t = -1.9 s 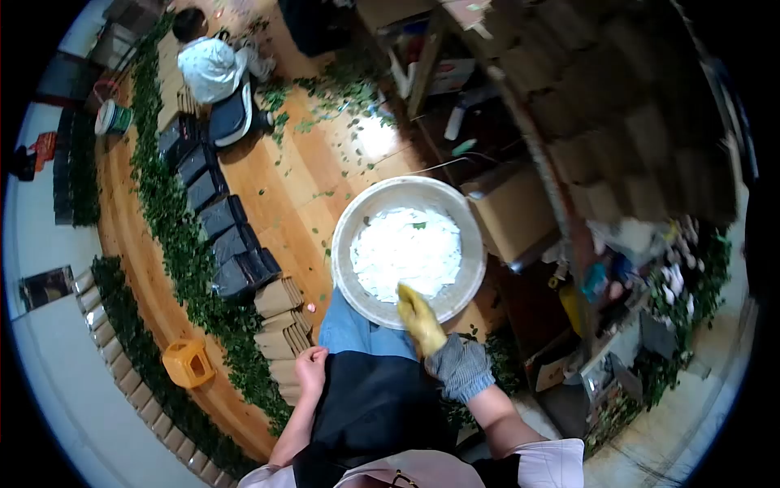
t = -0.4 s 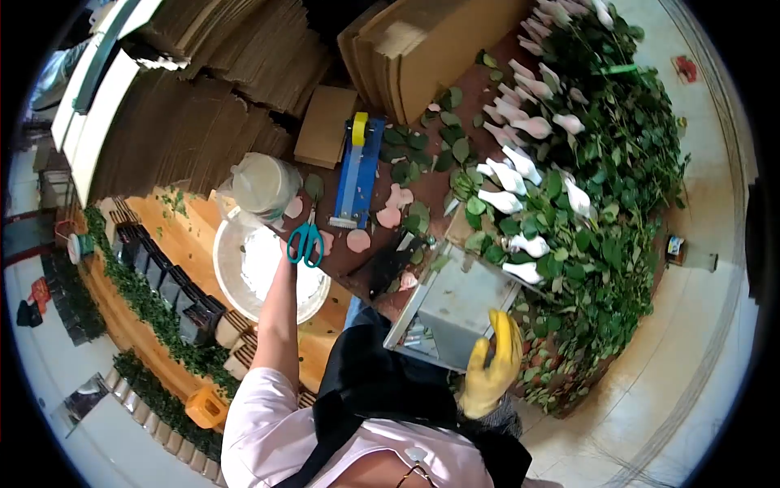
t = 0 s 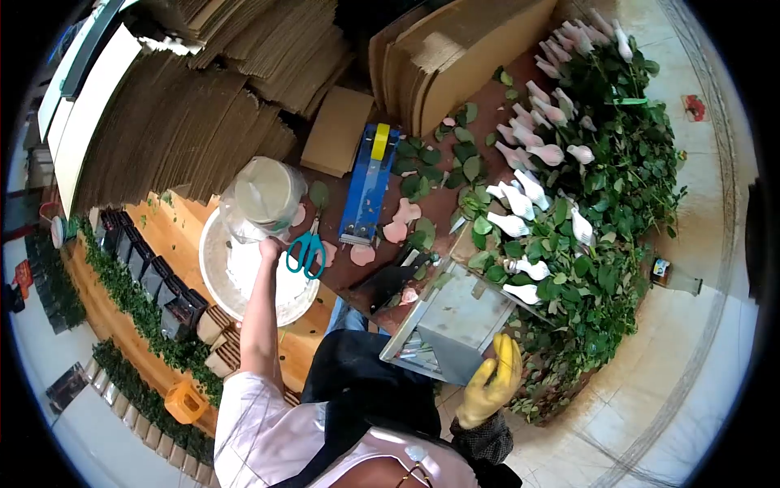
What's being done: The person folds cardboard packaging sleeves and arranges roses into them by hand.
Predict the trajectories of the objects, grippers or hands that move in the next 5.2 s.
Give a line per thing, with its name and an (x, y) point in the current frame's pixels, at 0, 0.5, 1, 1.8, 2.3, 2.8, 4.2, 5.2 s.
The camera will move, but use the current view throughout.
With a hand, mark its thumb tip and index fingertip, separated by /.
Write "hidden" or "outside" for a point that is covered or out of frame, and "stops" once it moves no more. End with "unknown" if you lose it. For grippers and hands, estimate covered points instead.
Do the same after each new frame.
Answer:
large corrugated cardboard sheet: hidden (234, 290) (286, 417) outside (536, 384) (484, 326) (475, 322) (470, 320)
left hand: (275, 228)/(278, 225) (202, 331)/(209, 334) (381, 431)/(387, 414) outside (412, 317)/(409, 309) (448, 329)/(464, 301) (438, 289)/(428, 286) (335, 272)/(329, 256)
right hand: (494, 356)/(504, 340) (474, 368)/(485, 341) (321, 416)/(308, 391) outside (569, 399)/(576, 401) (510, 366)/(515, 355) (471, 340)/(488, 297) (477, 339)/(487, 300)

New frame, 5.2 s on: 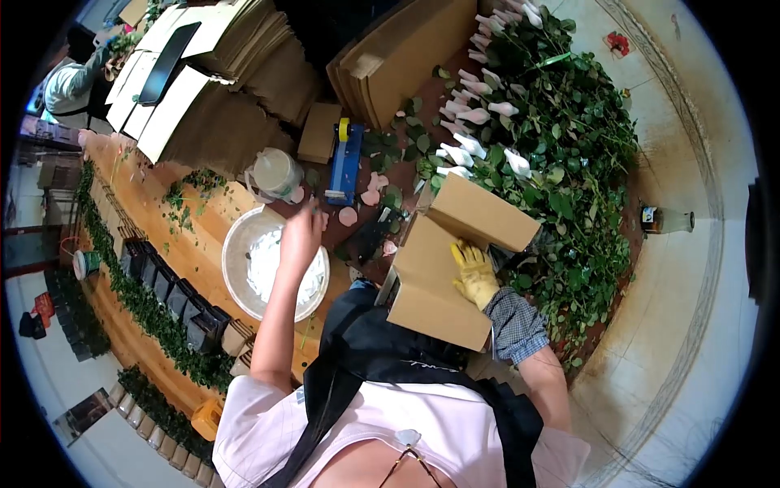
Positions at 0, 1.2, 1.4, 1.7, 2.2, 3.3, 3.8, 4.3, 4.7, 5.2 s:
small cardboard insert: hidden (266, 118) (359, 226) (427, 248) (423, 248) stops
pair of leafy roses: hidden hidden hidden hidden hidden (551, 207) (550, 204) (588, 228) (552, 225) (549, 216)
left hand: (321, 212)/(317, 205) (278, 148)/(234, 108) (351, 239)/(356, 205) (427, 241)/(423, 244) (425, 238)/(419, 238) (429, 263)/(425, 253) (428, 264)/(426, 254) (431, 262)/(429, 253) (427, 260)/(424, 252) (431, 262)/(430, 254)
right hand: (457, 283)/(457, 245) (454, 279)/(455, 243) (459, 272)/(456, 247) (451, 265)/(451, 243) (440, 264)/(438, 231) (450, 317)/(455, 304) (568, 232)/(574, 223) (614, 265)/(616, 260) (526, 265)/(532, 247) (577, 236)/(581, 232)

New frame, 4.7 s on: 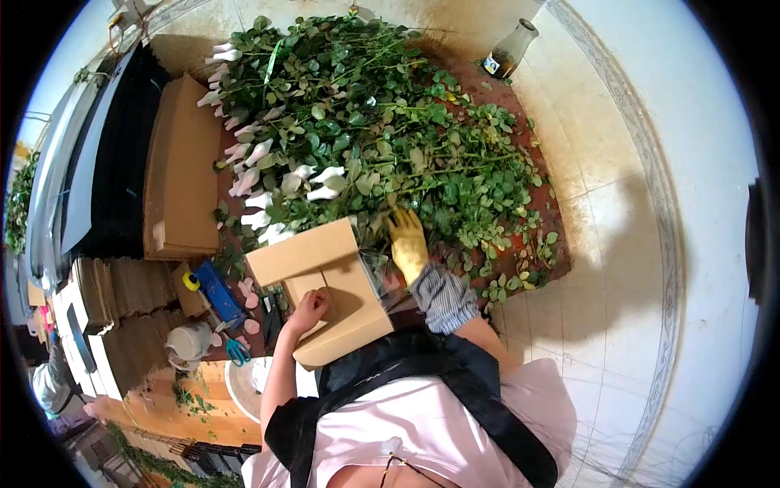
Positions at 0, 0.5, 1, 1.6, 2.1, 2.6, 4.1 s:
pair of leafy roses: (384, 183) (387, 172) (395, 189) (396, 211) (387, 159) (370, 161) (379, 287)
right hand: (397, 233)/(386, 216) (421, 162)/(422, 154) (447, 160)/(446, 148) (431, 203)/(430, 181) (453, 171)/(459, 140) (447, 180)/(442, 153) (398, 226)/(394, 206)

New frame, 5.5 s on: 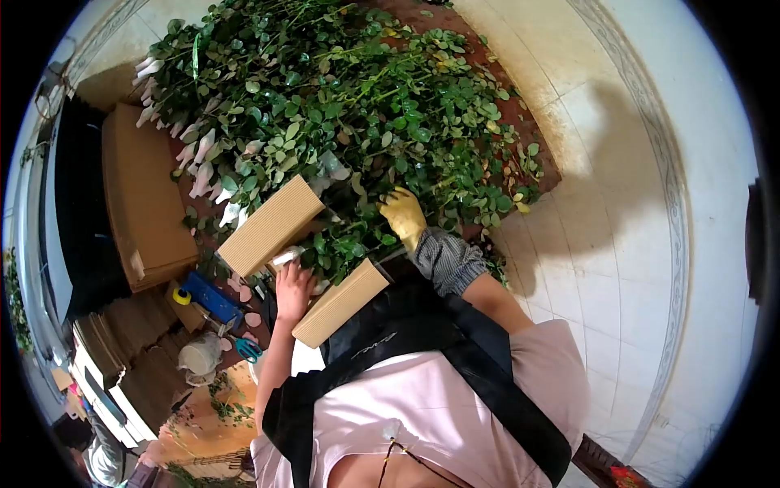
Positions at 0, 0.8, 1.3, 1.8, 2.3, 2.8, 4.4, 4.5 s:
leafy pink rose: hidden (322, 129) (303, 73) (338, 226) (347, 228) (338, 227) stops
left hand: (311, 279)/(307, 271) (318, 279)/(302, 265) (317, 281)/(297, 253) stops
right hand: (385, 210)/(378, 205) (352, 110)/(348, 106) (346, 39)/(336, 41) (386, 196)/(384, 198) (379, 206)/(370, 197) (374, 189)/(367, 177) (395, 195)/(397, 196) (369, 212)/(367, 206)

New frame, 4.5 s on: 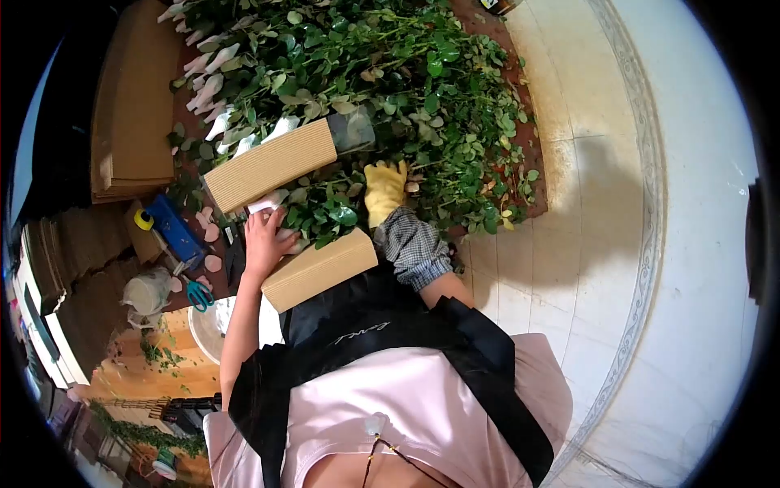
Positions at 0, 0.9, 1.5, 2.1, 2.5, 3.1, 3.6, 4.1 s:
pair of leafy roses: (344, 223) (354, 217) (347, 212) stops
leafy pink rose: (342, 194) (342, 194) (342, 194) (335, 187) (327, 182) (310, 194) (293, 207) (293, 207)
leafy pink rose: (335, 199) (335, 199) (335, 199) (335, 199) (335, 189) (334, 174) (317, 178) (309, 189)
white foam net sleeves: (294, 243) (285, 248) (244, 245) (248, 230) (277, 214) (282, 235) (225, 376) hidden
left hand: (294, 234)/(282, 209) (262, 256)/(266, 263) (232, 246)/(232, 246) (241, 240)/(243, 238) (267, 213)/(262, 219) (270, 214)/(271, 215) (209, 370)/(210, 379) (248, 251)/(251, 249)
right hand: (369, 182)/(368, 176) (317, 241)/(322, 234) (312, 224)/(315, 218) (309, 211)/(312, 203) (308, 197)/(314, 193) (302, 197)/(308, 190) (293, 200)/(299, 186) (297, 213)/(285, 200)

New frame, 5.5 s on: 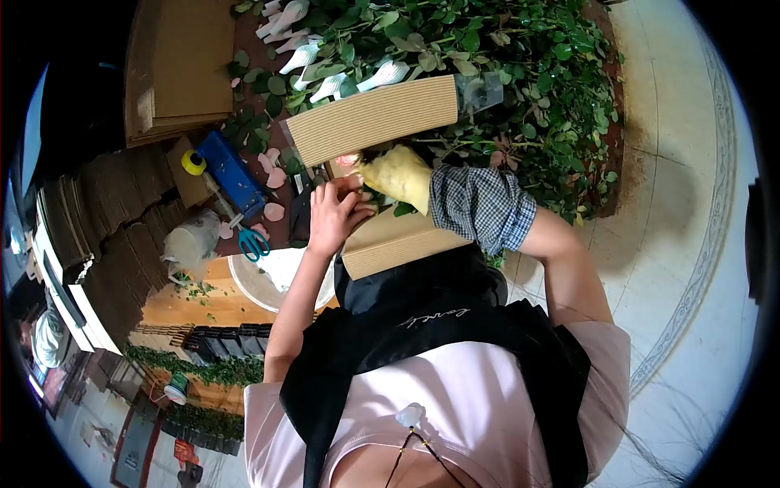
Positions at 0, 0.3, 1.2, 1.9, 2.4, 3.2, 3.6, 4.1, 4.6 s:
left hand: (369, 209)/(358, 197) (367, 210)/(356, 198) (360, 168)/(338, 150) (359, 174)/(342, 161) (320, 210)/(315, 205) (367, 203)/(368, 191) (322, 203)/(327, 199) (334, 187)/(335, 185) (365, 194)/(359, 175)
right hand: (372, 177)/(375, 173) (380, 175)/(382, 156) (378, 177)/(382, 158) (361, 172)/(363, 154) (375, 197)/(382, 186) (373, 189)/(380, 177) (365, 189)/(370, 178) (367, 189)/(370, 178) (348, 210)/(332, 190)

